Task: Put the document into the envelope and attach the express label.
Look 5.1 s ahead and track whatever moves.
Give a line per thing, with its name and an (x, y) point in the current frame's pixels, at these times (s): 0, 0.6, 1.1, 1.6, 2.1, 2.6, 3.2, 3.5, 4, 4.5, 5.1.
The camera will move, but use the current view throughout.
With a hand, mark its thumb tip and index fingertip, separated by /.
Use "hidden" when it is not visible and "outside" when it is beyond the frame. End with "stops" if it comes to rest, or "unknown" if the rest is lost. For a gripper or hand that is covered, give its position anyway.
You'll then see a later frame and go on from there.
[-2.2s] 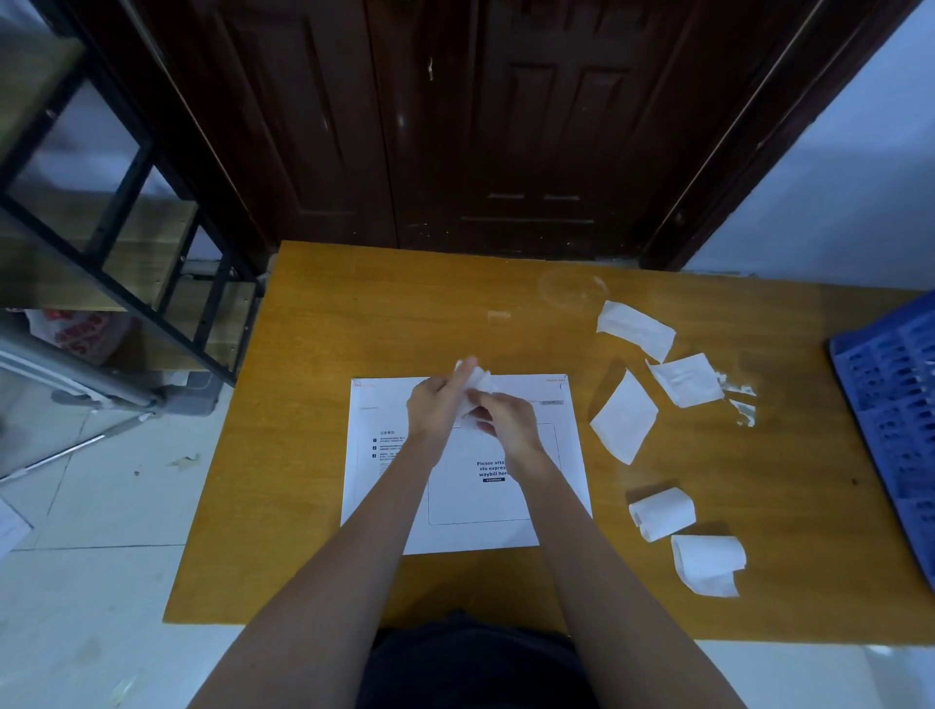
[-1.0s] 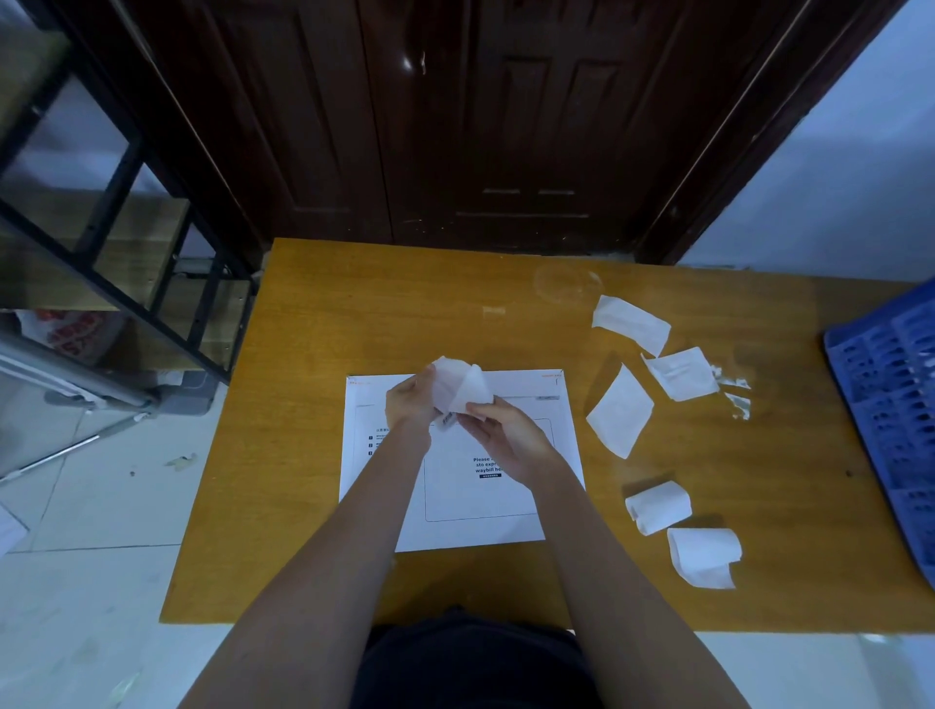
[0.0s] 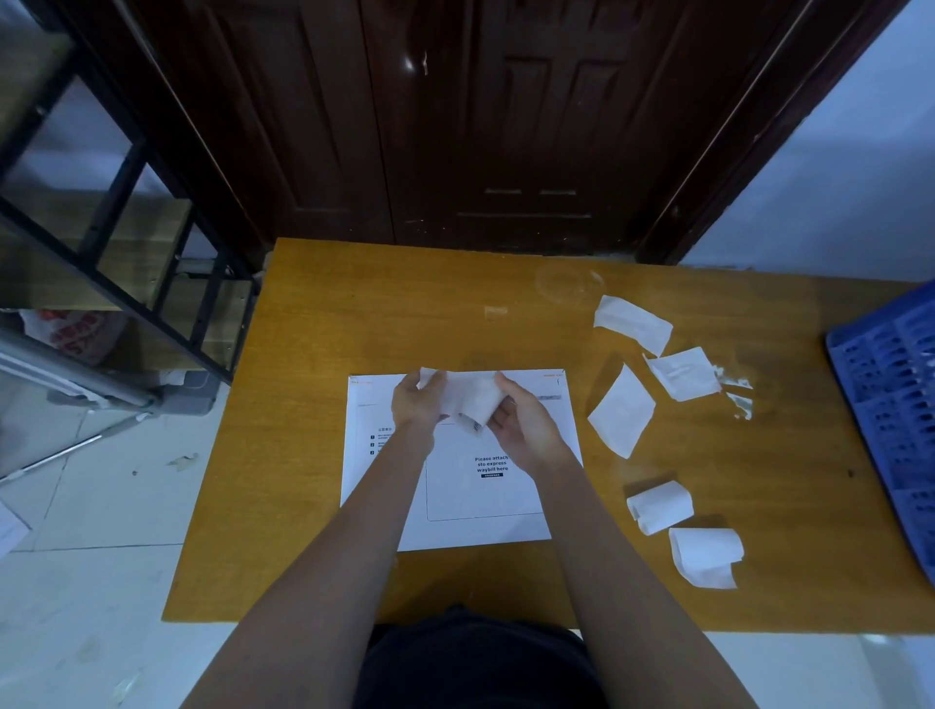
express shipping label: (466, 396) (466, 388) (469, 385) (470, 376) (478, 400) (473, 398) (481, 410) stops
white label backing paper: (466, 396) (466, 388) (469, 385) (470, 376) (478, 400) (473, 398) (478, 410) stops
left hand: (439, 369)/(415, 368) (446, 350)/(438, 368) (453, 372)/(453, 389) (458, 365)/(457, 385) (479, 375)/(469, 383) (450, 373)/(450, 383) (489, 371)/(478, 378) (463, 380)/(465, 384) (460, 390)/(466, 399) (456, 392)/(462, 391) (459, 388)/(458, 385)
right hand: (492, 376)/(477, 383) (460, 407)/(456, 409) (472, 412)/(474, 391) (507, 357)/(479, 369) (475, 398)/(485, 389) (499, 383)/(487, 385) (487, 384)/(483, 389) (491, 387)/(491, 397) (487, 394)/(480, 402) (495, 393)/(492, 393) (495, 395)/(486, 393)

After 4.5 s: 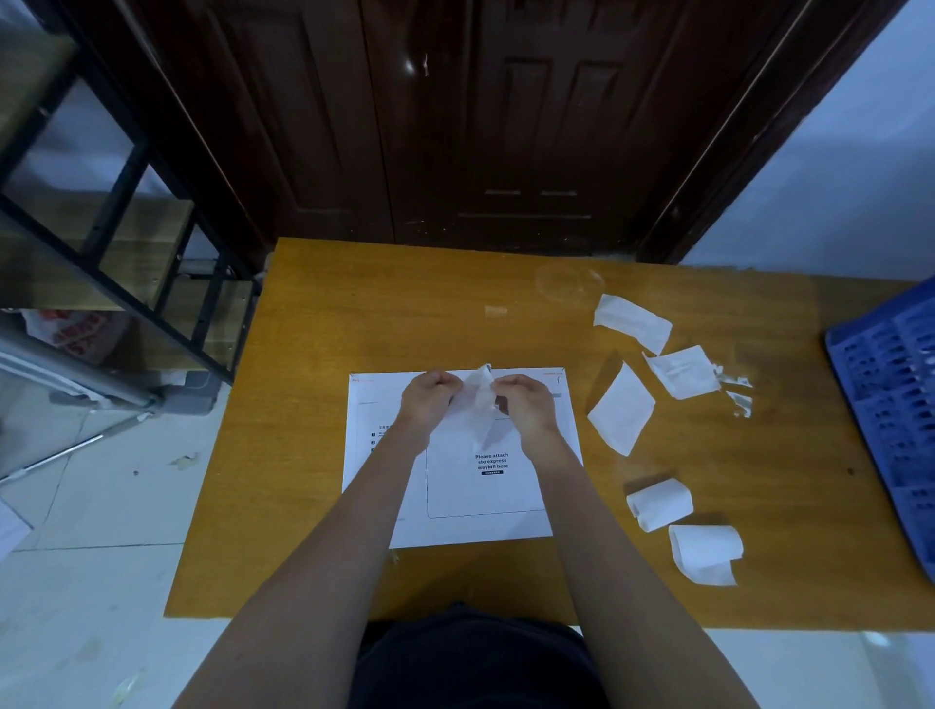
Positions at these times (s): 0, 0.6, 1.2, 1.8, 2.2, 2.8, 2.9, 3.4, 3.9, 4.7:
express shipping label: (479, 405) (480, 411) (479, 415) (476, 402) (464, 388) (459, 384) (462, 382) (473, 394) (549, 399) (656, 429)
white label backing paper: (476, 405) (480, 411) (479, 415) (473, 402) (464, 388) (459, 384) (462, 382) (465, 392) (420, 381) (637, 433)
left hand: (456, 390)/(463, 389) (459, 386)/(458, 383) (460, 381)/(467, 388) (450, 370)/(455, 381) (446, 365)/(437, 362) (449, 352)/(440, 372) (462, 362)/(453, 380) (443, 380)/(446, 385) (397, 377)/(398, 379) (630, 408)/(633, 412)
right hand: (495, 391)/(492, 391) (496, 393)/(486, 391) (484, 380)/(488, 394) (481, 368)/(483, 392) (485, 385)/(482, 388) (458, 388)/(454, 391) (472, 386)/(469, 390) (514, 383)/(504, 383) (582, 403)/(574, 401) (677, 425)/(654, 424)

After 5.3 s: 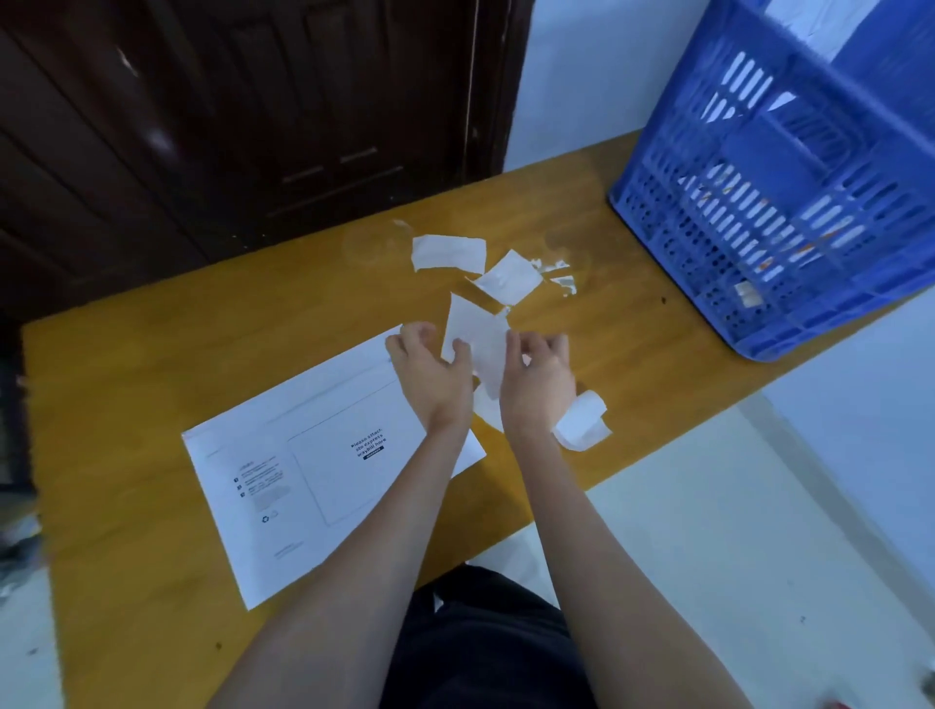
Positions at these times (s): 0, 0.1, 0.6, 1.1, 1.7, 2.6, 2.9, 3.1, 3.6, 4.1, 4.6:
express shipping label: (484, 348) (475, 363) (418, 364) (377, 430) (367, 438) (368, 436) (367, 436) (367, 437) (361, 433) (360, 434) (368, 438)
left hand: (458, 335)/(442, 329) (463, 335)/(463, 342) (423, 359)/(421, 367) (354, 426)/(358, 424) (326, 431)/(335, 452) (325, 427)/(329, 452) (329, 429)/(325, 450) (340, 420)/(311, 436) (330, 415)/(312, 434) (334, 417)/(317, 439) (359, 448)/(318, 441)
right hand: (518, 332)/(512, 342) (493, 335)/(492, 344) (420, 371)/(417, 361) (364, 415)/(393, 418) (373, 399)/(383, 412) (377, 398)/(393, 408) (377, 401)/(396, 407) (363, 416)/(399, 391) (370, 396)/(398, 401) (372, 393)/(399, 398) (380, 437)/(411, 415)

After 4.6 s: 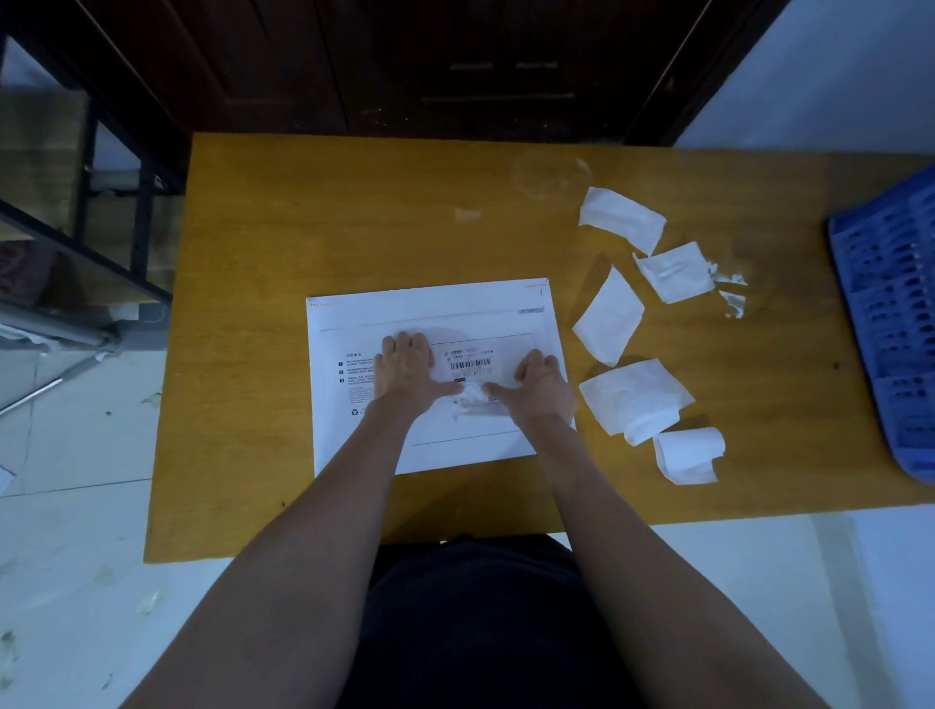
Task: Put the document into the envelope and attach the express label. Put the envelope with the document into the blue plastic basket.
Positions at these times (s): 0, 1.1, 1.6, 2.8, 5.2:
left hand: (461, 385)/(424, 360) (469, 438)/(453, 356) (454, 392)/(423, 331) (443, 381)/(419, 335) unknown
right hand: (486, 383)/(523, 375) (500, 433)/(524, 394) (497, 369)/(530, 376) (523, 370)/(580, 352) unknown

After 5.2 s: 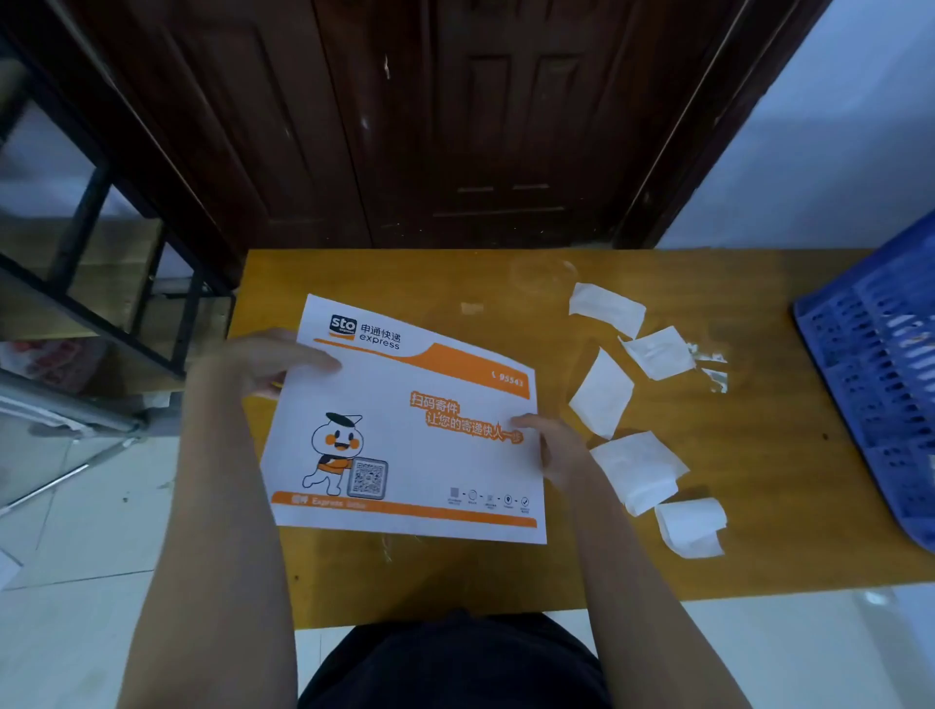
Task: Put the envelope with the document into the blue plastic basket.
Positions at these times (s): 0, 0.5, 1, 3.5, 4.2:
white and orange express envelope: hidden (445, 413) (570, 397) outside outside

